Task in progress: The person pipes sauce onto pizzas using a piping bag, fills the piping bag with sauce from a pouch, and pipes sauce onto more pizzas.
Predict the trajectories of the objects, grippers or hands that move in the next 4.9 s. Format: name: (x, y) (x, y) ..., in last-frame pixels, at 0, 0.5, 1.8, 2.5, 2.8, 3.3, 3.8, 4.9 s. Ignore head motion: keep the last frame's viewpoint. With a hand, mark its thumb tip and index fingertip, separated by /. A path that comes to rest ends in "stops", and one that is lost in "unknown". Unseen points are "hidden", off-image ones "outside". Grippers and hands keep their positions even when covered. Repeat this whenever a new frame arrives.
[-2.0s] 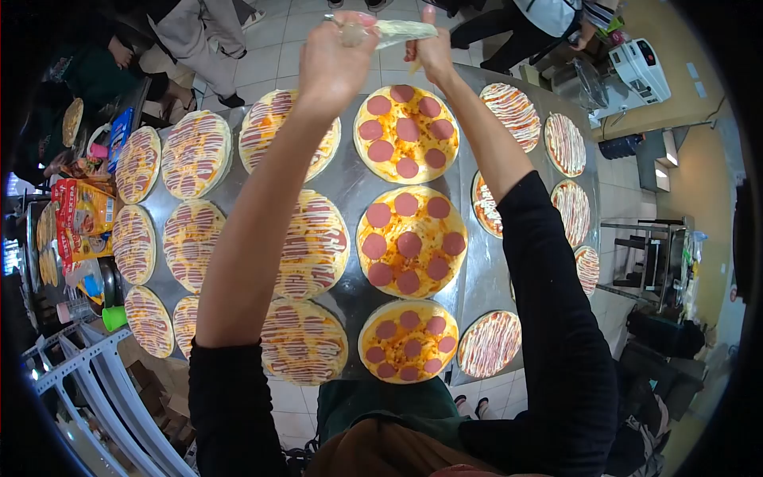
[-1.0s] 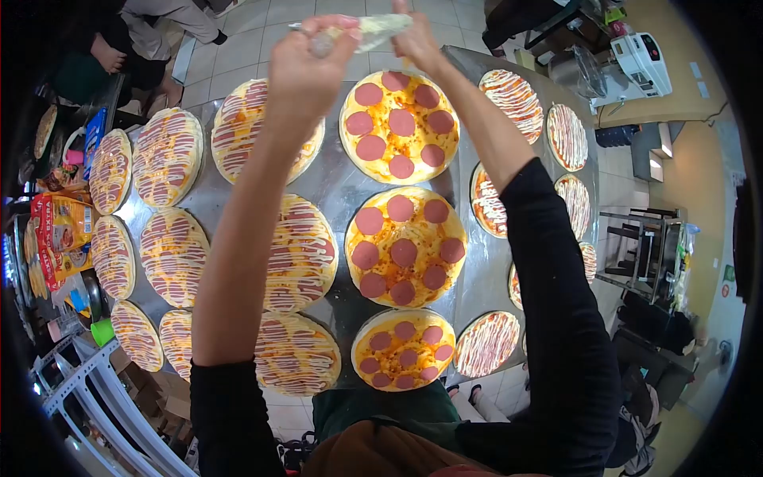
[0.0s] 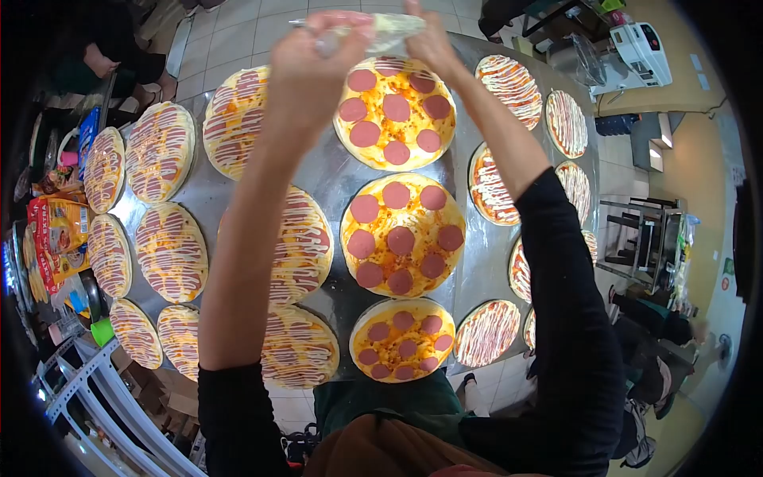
clear plastic piping bag: (381, 31) (407, 42) (407, 54) (379, 50) (321, 39) (355, 126) (167, 469) (88, 364)
left hand: (368, 32)/(362, 27) (392, 41)/(389, 37) (394, 57)/(386, 51) (366, 56)/(361, 52) (308, 54)/(307, 44) (271, 260)/(275, 134) outside (84, 383)/(82, 376)
right hand: (393, 36)/(391, 3) (415, 20)/(409, 28) (413, 41)/(416, 21) (396, 26)/(384, 43) (335, 35)/(336, 47) (374, 85)/(376, 91) (176, 444)/(156, 433) (92, 342)/(87, 343)

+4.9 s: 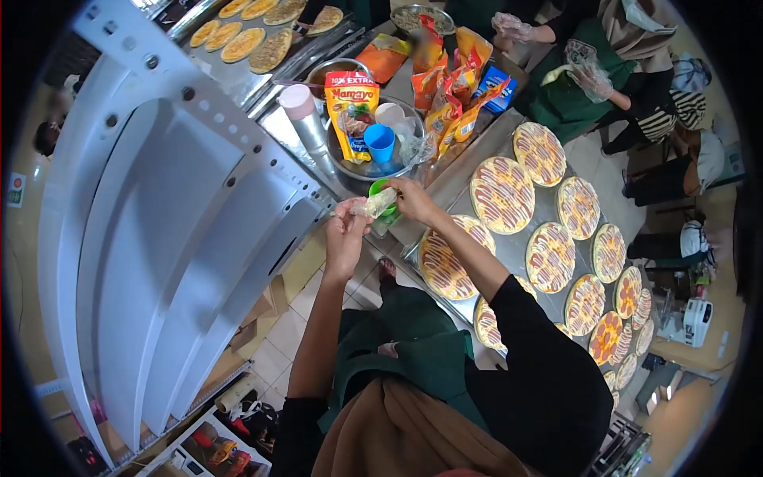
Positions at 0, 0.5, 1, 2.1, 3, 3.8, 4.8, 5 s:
clear plastic piping bag: (377, 204) (375, 189) (368, 185) (380, 175) (374, 176) (385, 210) (387, 209) (391, 208)
left hand: (363, 211)/(365, 201) (369, 194)/(374, 189) (364, 188)/(368, 187) (372, 183)/(372, 178) (364, 183)/(362, 175) (381, 201)/(379, 192) (362, 200)/(367, 200) (361, 190)/(367, 191)
right hand: (395, 197)/(382, 187) (401, 190)/(399, 186) (382, 198)/(385, 199) (387, 180)/(390, 180) (395, 179)/(392, 182) (403, 182)/(399, 179) (422, 198)/(415, 195) (421, 198)/(413, 196)

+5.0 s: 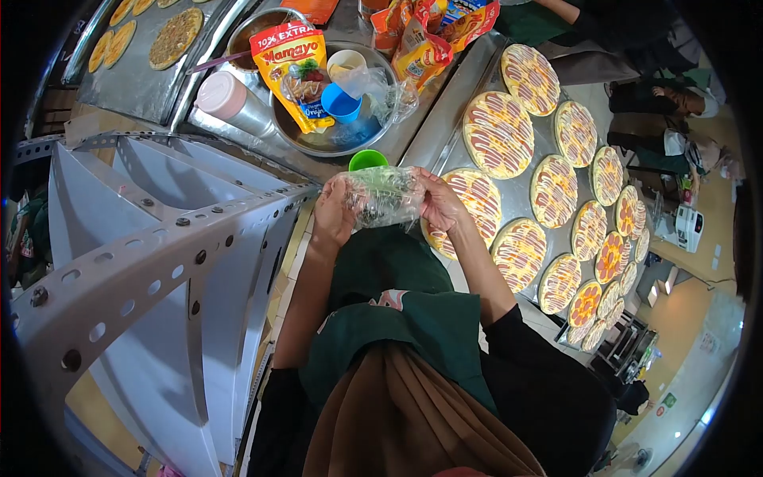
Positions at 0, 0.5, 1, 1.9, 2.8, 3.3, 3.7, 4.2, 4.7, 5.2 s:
clear plastic piping bag: (385, 197) (374, 175) (367, 177) (358, 174) stops
yellow and red mayonnaise pouch: (470, 29) (470, 29) (470, 29) (470, 29) outside (483, 272) (423, 252) (396, 257) (392, 256) (415, 238)
left hand: (339, 177)/(347, 176) (333, 162)/(337, 163) (338, 168)/(351, 163) (315, 197)/(328, 198) (411, 188)/(389, 132) (420, 305)/(433, 259) (395, 332)/(403, 293) (404, 335)/(407, 300) (406, 327)/(412, 307) (410, 293)/(413, 284)
right hand: (416, 172)/(406, 171) (399, 146)/(392, 147) (390, 143)/(384, 147) (486, 23)/(478, 15) (612, 17)/(616, 3) (633, 292)/(617, 224) (454, 277)/(447, 239) (439, 282)/(417, 257) (440, 263)/(411, 248) (468, 222)/(448, 202)

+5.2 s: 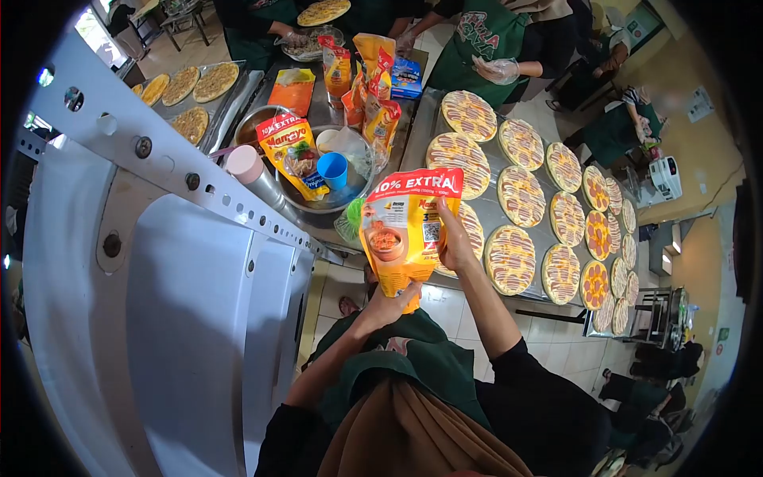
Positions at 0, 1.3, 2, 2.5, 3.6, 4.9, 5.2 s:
yellow and red mayonnaise pouch: (408, 233) (414, 225) (394, 227) (392, 229) (390, 231) (396, 238) (398, 239)
left hand: (419, 285)/(419, 281) (423, 268)/(419, 254) (416, 245)/(411, 234) (410, 236)/(408, 228) (413, 235)/(415, 235) (401, 228)/(407, 226) (403, 232)/(407, 229)
right hand: (439, 201)/(423, 199) (437, 180)/(421, 189) (391, 198)/(391, 201) (382, 211)/(388, 202) (386, 207)/(385, 200) (393, 210)/(390, 207) (395, 213)/(390, 210)

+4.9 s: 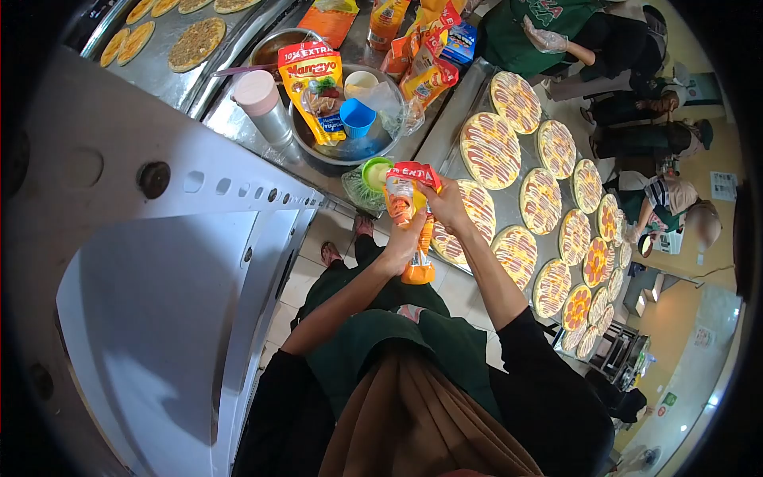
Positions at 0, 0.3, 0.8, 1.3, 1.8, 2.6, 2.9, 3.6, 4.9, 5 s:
yellow and red mayonnaise pouch: (411, 215) (415, 220) (415, 229) (410, 226) (419, 227) (517, 260) (468, 259) (444, 250) (510, 56) (510, 44)
left hand: (423, 208)/(428, 207) (423, 212)/(426, 208) (402, 196)/(419, 202) (407, 196)/(416, 203) (401, 200)/(406, 201) (393, 191)/(401, 194) (393, 189)/(403, 203) (393, 196)/(401, 202) (335, 223)/(345, 217) (335, 225)/(344, 220)
right hand: (417, 184)/(414, 179) (418, 187)/(413, 182) (417, 190)/(412, 187) (416, 195)/(411, 190) (416, 197)/(412, 193) (411, 202)/(407, 196) (410, 202)/(405, 194) (411, 207)/(405, 196) (513, 54)/(530, 42) (504, 53)/(524, 43)

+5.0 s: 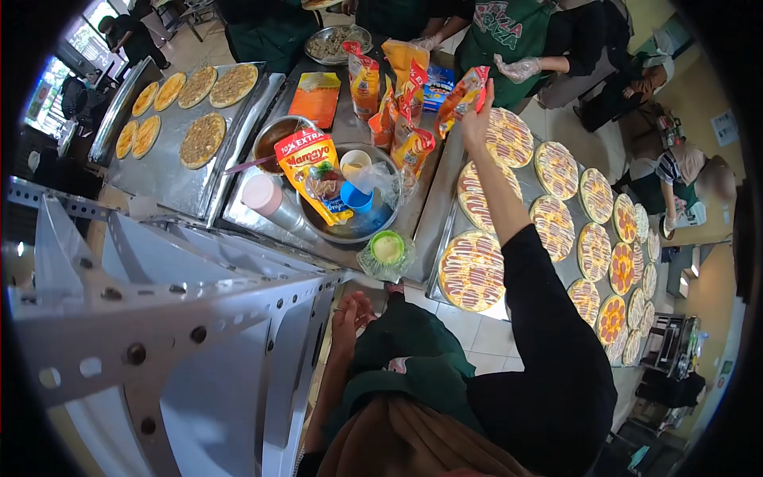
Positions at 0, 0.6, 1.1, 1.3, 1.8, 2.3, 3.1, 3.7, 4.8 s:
clear plastic piping bag: (386, 253) (386, 253) (386, 253) (386, 253) (383, 255) (383, 254) (378, 256) (368, 249) (600, 399)
yellow and red mayonnaise pouch: (463, 101) (438, 127) (429, 164) stops
green plastic cup: (386, 248) (386, 248) (386, 248) (386, 248) (386, 248) (386, 248) (385, 244) (392, 255) (611, 406)
left hand: (351, 300)/(359, 294) (366, 285)/(371, 283) (359, 272)/(366, 273) (357, 262)/(369, 260) (364, 249)/(368, 242) (361, 266)/(360, 255) (402, 260)/(389, 242) (403, 259)/(393, 250) (595, 391)/(602, 382)
right hand: (473, 99)/(489, 82) (437, 173)/(446, 146) (417, 197)/(424, 181) (420, 216)/(420, 212) (406, 236)/(401, 242) (405, 231)/(403, 229) (395, 254)/(390, 241) (392, 233)/(389, 234) (615, 402)/(621, 391)

